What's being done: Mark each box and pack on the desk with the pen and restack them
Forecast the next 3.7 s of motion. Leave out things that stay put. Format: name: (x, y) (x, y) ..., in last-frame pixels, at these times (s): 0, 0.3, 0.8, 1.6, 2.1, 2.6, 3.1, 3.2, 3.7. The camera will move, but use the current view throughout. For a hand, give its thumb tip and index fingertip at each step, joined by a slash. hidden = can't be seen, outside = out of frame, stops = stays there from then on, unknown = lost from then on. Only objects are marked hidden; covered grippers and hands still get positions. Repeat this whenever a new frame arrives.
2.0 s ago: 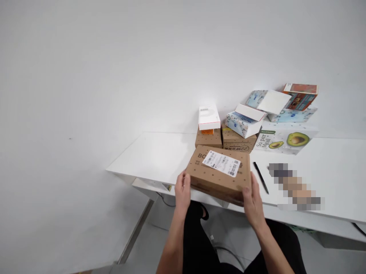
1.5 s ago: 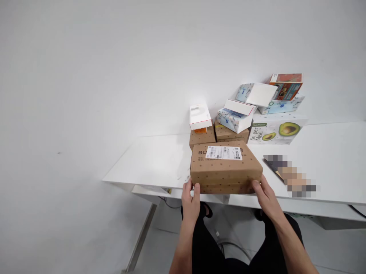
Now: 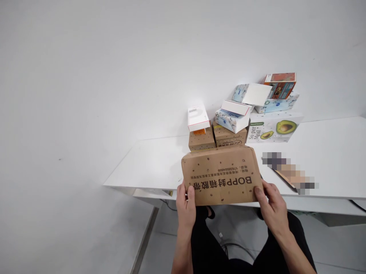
brown cardboard box with BOPP print and shipping label: (222, 177) (224, 176) (224, 171) (221, 170) (220, 169) (216, 168) stops
black pen: hidden hidden hidden hidden (296, 163) (241, 157) (236, 161) stops
left hand: (191, 187)/(192, 182) (191, 186)/(192, 178) (190, 185)/(188, 174) (201, 191)/(204, 183) (205, 181)/(211, 192) (205, 163)/(212, 177) stops
right hand: (256, 188)/(254, 178) (257, 187)/(255, 178) (258, 182)/(254, 174) (257, 177)/(257, 177) (262, 158)/(265, 160) (226, 159)/(229, 167) (223, 163)/(225, 171) stops

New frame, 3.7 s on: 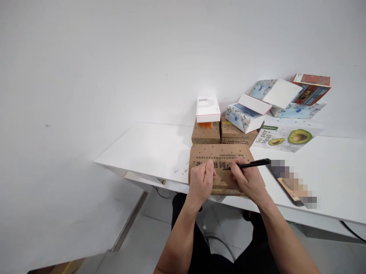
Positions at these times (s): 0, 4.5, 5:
brown cardboard box with BOPP print and shipping label: (222, 166) (217, 159) (226, 166)
black pen: (249, 164) hidden (269, 201)
smartphone with picture on its case: (292, 183) (240, 195) (293, 179)
left hand: (211, 161)/(215, 177) (221, 176)/(223, 170) (222, 176)/(224, 170)
right hand: (231, 163)/(232, 171) (250, 182)/(226, 174) (286, 185)/(294, 178)

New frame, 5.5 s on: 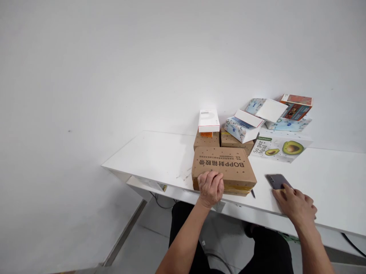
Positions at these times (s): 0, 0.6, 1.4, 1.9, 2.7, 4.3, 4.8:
brown cardboard box with BOPP print and shipping label: (223, 169) (197, 174) (177, 157) (182, 138) stops
smartphone with picture on its case: (280, 185) (290, 196) stops
flat white power bank box: (209, 120) (209, 120) (209, 120) (209, 120) (206, 115) (216, 168) (216, 168)
left hand: (221, 181)/(222, 175) (188, 182)/(191, 180) (173, 173)/(168, 161) (173, 149)/(172, 138) (199, 128)/(198, 120) (194, 170)/(194, 164) (190, 170)/(194, 163)
right hand: (276, 189)/(285, 186) (228, 192)/(224, 180) (206, 179)/(205, 174) (214, 182)/(212, 181) (219, 181)/(216, 182) (238, 179)/(238, 171) (240, 179)/(237, 170)

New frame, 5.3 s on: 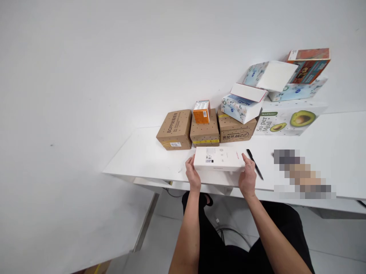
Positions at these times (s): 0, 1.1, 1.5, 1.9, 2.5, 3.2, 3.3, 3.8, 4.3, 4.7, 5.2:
black pen: (255, 164) (255, 164) (255, 164) (253, 160) (277, 155) (237, 162) (237, 161) (234, 162) (233, 162) (277, 153) (252, 161)
flat white power bank box: (219, 159) (218, 161) (220, 162) (224, 164) (227, 163) (224, 163) (224, 163) (224, 162) (224, 162) (227, 161) (228, 161)
left hand: (188, 164)/(193, 155) (189, 164)/(193, 157) (196, 163)/(194, 155) (200, 163)/(200, 155) (204, 164)/(201, 155) (209, 166)/(208, 159) (209, 165)/(210, 159) (211, 165)/(210, 160) (211, 165)/(210, 160) (208, 164)/(209, 160) (207, 163)/(208, 159)
right hand: (247, 165)/(243, 154) (240, 164)/(240, 156) (241, 162)/(243, 157) (251, 163)/(252, 159) (269, 158)/(271, 161) (225, 162)/(226, 161) (225, 162)/(226, 163) (223, 164)/(223, 166) (223, 164)/(223, 166) (265, 154)/(265, 151) (253, 164)/(255, 162)

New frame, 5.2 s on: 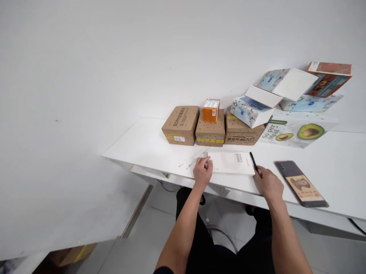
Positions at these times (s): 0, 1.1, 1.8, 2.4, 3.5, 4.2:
smartphone with picture on its case: (301, 183) hidden (230, 199) (229, 190) (261, 186) (289, 172)
left hand: (210, 162)/(210, 158) (209, 162)/(211, 158) (210, 161)/(211, 158) (209, 161)/(210, 158) (209, 162)/(210, 158) (221, 178)/(216, 153)

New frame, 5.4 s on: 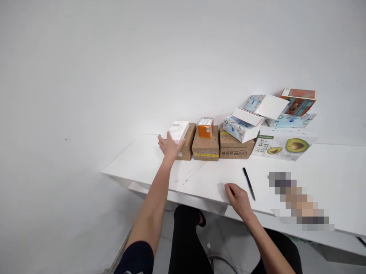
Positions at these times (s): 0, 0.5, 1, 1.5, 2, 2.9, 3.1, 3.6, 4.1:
small orange carton: (205, 127) (207, 126) (212, 164) (218, 183) (215, 178) (213, 179) (213, 179) (213, 176) (212, 176)
left hand: (184, 139)/(168, 132) (212, 131)/(203, 121) (211, 173)/(203, 159) (213, 200)/(201, 178) (215, 190)/(202, 170) (216, 189)/(200, 170) (215, 191)/(200, 171) (208, 181)/(197, 168) unknown
right hand: (227, 187)/(224, 188) (228, 186)/(225, 187) (235, 183)/(232, 186) (235, 185)/(233, 176) (228, 185)/(224, 184) (229, 186)/(225, 184) (229, 186)/(226, 183) (231, 185)/(227, 182) (227, 188)/(227, 175)

